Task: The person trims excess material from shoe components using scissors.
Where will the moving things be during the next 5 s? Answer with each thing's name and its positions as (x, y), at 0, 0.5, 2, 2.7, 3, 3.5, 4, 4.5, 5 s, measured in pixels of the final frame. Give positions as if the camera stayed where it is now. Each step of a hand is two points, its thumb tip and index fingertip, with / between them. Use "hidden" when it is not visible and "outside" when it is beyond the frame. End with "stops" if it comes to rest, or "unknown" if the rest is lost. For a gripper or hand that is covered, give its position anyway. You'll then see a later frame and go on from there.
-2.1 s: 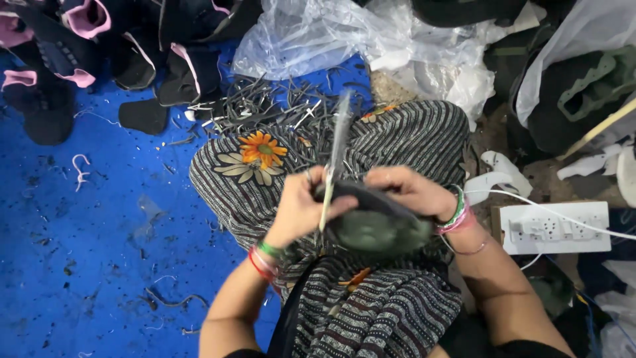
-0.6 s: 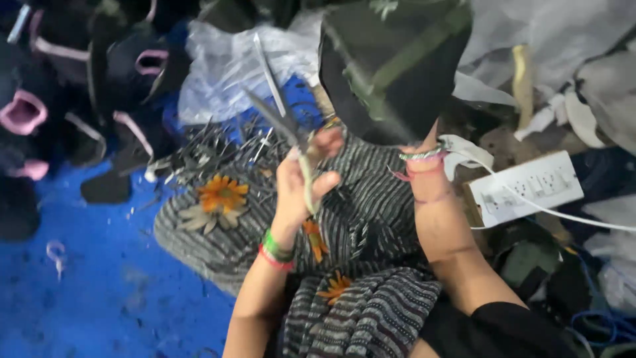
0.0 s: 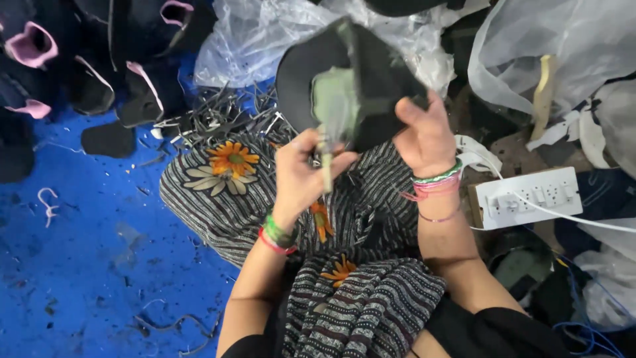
scissors with pale yellow handles: (326, 147) (293, 189) (325, 175) (323, 173) (323, 169) (328, 168) (320, 180) (311, 181) (334, 186)
black and green shoe upper: (350, 87) (357, 79) (339, 91) (338, 89) (340, 80) (350, 65) (381, 70) (368, 75) (368, 91)
left hand: (351, 161)/(337, 150) (296, 206)/(289, 185) (323, 206)/(314, 175) (325, 201)/(316, 184) (324, 194)/(315, 184) (330, 192)/(318, 181) (329, 203)/(316, 197) (318, 206)/(301, 189) (338, 214)/(328, 199)
right hand: (403, 102)/(393, 74) (448, 67)/(417, 49) (392, 109)/(384, 78) (387, 113)/(385, 79) (386, 113)/(389, 77) (393, 113)/(404, 76) (428, 108)/(424, 73) (419, 116)/(412, 90) (397, 151)/(396, 115)

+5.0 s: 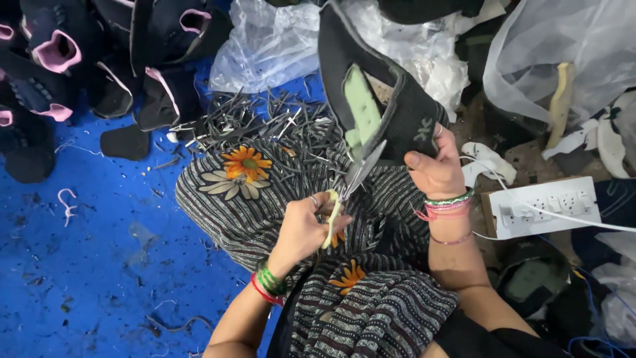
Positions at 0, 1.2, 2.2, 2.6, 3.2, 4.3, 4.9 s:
scissors with pale yellow handles: (344, 193) (341, 190) (340, 188) (347, 187) (344, 186) (337, 181) (325, 183)
black and green shoe upper: (381, 99) (387, 95) (376, 101) (376, 121) (386, 116) (400, 101) (379, 112)
left hand: (347, 221)/(337, 205) (333, 222)/(336, 212) (333, 222)/(336, 214) (335, 221)/(338, 210) (335, 223)/(336, 199) (331, 214)/(329, 185) (337, 225)/(340, 196)
right hand: (409, 160)/(409, 124) (412, 143)/(411, 124) (396, 153)/(392, 134) (400, 161)/(381, 129) (390, 155)/(395, 116) (388, 153)/(397, 117) (403, 135)/(398, 108)

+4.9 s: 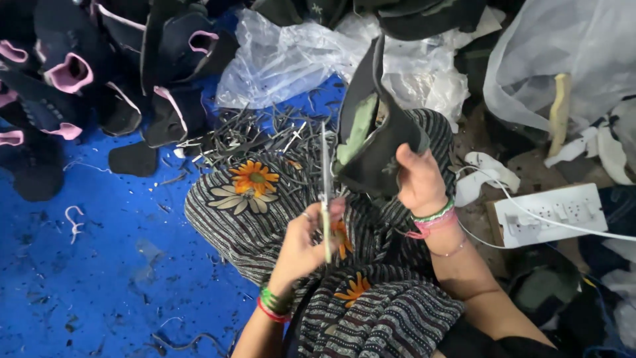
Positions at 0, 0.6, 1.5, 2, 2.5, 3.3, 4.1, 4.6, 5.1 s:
scissors with pale yellow handles: (325, 199) (336, 212) (316, 204) (333, 198) (332, 233) (329, 228) (319, 222) (303, 228) (294, 225)
black and green shoe upper: (376, 129) (366, 134) (380, 132) (353, 149) (368, 148) (366, 150) (353, 159) (357, 147) (358, 145)
left hand: (337, 239)/(340, 211) (324, 248)/(332, 224) (346, 240)/(343, 227) (359, 208)/(341, 198) (344, 264)/(359, 255) (348, 264)/(358, 245) (335, 258)/(346, 240) (315, 268)/(331, 253) (317, 258)/(323, 260)
right hand: (399, 151)/(393, 126) (400, 160)/(385, 126) (442, 175)/(422, 164) (374, 178)/(368, 149) (372, 172)/(373, 145) (364, 193)/(369, 154) (354, 212)/(351, 175) (357, 200)/(356, 166) (359, 198)/(354, 172)

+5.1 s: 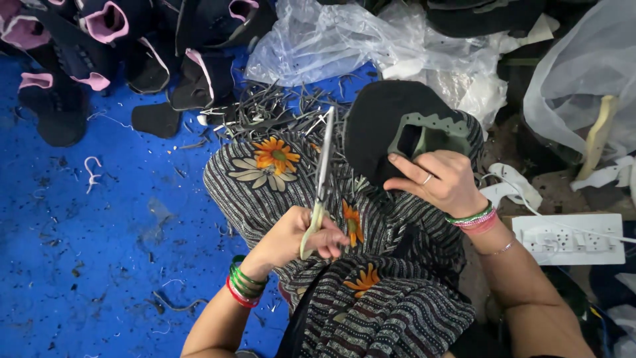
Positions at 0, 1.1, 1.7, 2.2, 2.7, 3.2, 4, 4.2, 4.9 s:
scissors with pale yellow handles: (319, 202) (323, 176) outside (267, 78) (275, 74) (261, 69) (253, 67) (257, 64) (247, 80)
black and green shoe upper: (399, 131) (372, 152) hidden hidden hidden hidden hidden hidden hidden
black and green shoe upper: hidden hidden hidden hidden hidden (398, 3) (281, 116) stops
black and green shoe upper: hidden hidden hidden (501, 9) outside outside (273, 60) stops
black and green shoe upper: hidden hidden hidden hidden hidden outside outside outside (335, 21)
left hand: (337, 237)/(341, 241) (354, 187)/(351, 178) outside (301, 93)/(294, 87) (302, 85)/(305, 85) (291, 80)/(297, 81) (280, 76)/(294, 81) (285, 75)/(301, 81) (277, 84)/(289, 88)
right hand: (389, 186)/(392, 157) (403, 166)/(405, 137) (406, 159)/(403, 148) (465, 36)/(465, 38) outside (355, 46)/(354, 31) outside outside (328, 66)/(332, 65)

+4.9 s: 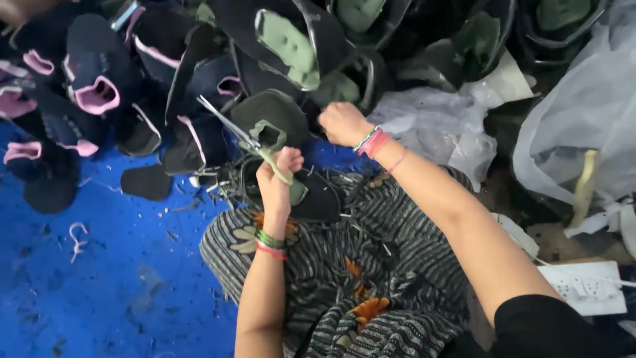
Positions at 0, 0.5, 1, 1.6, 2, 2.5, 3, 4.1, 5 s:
scissors with pale yellow handles: (255, 147) (304, 199) (291, 224) (313, 267) (331, 267) (263, 224) (265, 231) (334, 242) (351, 243)
black and green shoe upper: (333, 94) (367, 143) (346, 221) (396, 200) (395, 194) (383, 195) (369, 186) (396, 177) (380, 182)
black and green shoe upper: hidden (440, 153) (451, 162) stops
black shoe upper with green tongue: (283, 42) (294, 106) stops
left hand: (284, 150)/(294, 151) (335, 218)/(329, 213) (338, 246)/(310, 251) (349, 289)/(344, 282) (346, 289)/(335, 272) (322, 223)/(301, 205) (322, 225)/(304, 249) (315, 254)/(313, 233) (330, 253)/(328, 246)
right hand: (327, 129)/(330, 127) (415, 167)/(403, 156) (384, 236)/(371, 215) (445, 219)/(423, 192) (467, 181)/(436, 176) (477, 178)/(430, 162) (447, 193)/(421, 165) (476, 182)/(454, 158) (446, 195)/(422, 160)

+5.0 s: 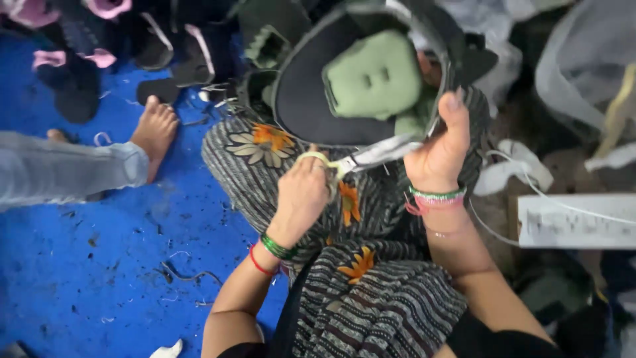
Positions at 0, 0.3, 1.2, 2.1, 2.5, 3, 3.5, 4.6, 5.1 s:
scissors with pale yellow handles: (345, 165) (343, 164) (344, 170) (345, 177) (343, 177) (342, 176) (288, 163) (359, 181) (343, 177)
black and green shoe upper: (366, 78) (353, 73) (372, 86) (362, 89) (384, 86) (391, 112) (402, 87) (392, 64) (420, 72)
left hand: (322, 175)/(320, 168) (332, 180)/(324, 179) (343, 200)/(332, 198) (342, 215)/(347, 209) (341, 223)/(348, 210) (328, 200)/(321, 195) (291, 182)/(271, 164) (349, 216)/(352, 200) (344, 216)/(350, 195)
right hand: (452, 99)/(428, 58) (438, 91)/(425, 72) (401, 127)/(413, 78) (395, 137)/(405, 86) (405, 134)/(422, 82) (422, 112)/(416, 79) (444, 92)/(442, 66) (431, 118)/(435, 68) (459, 105)/(452, 67)

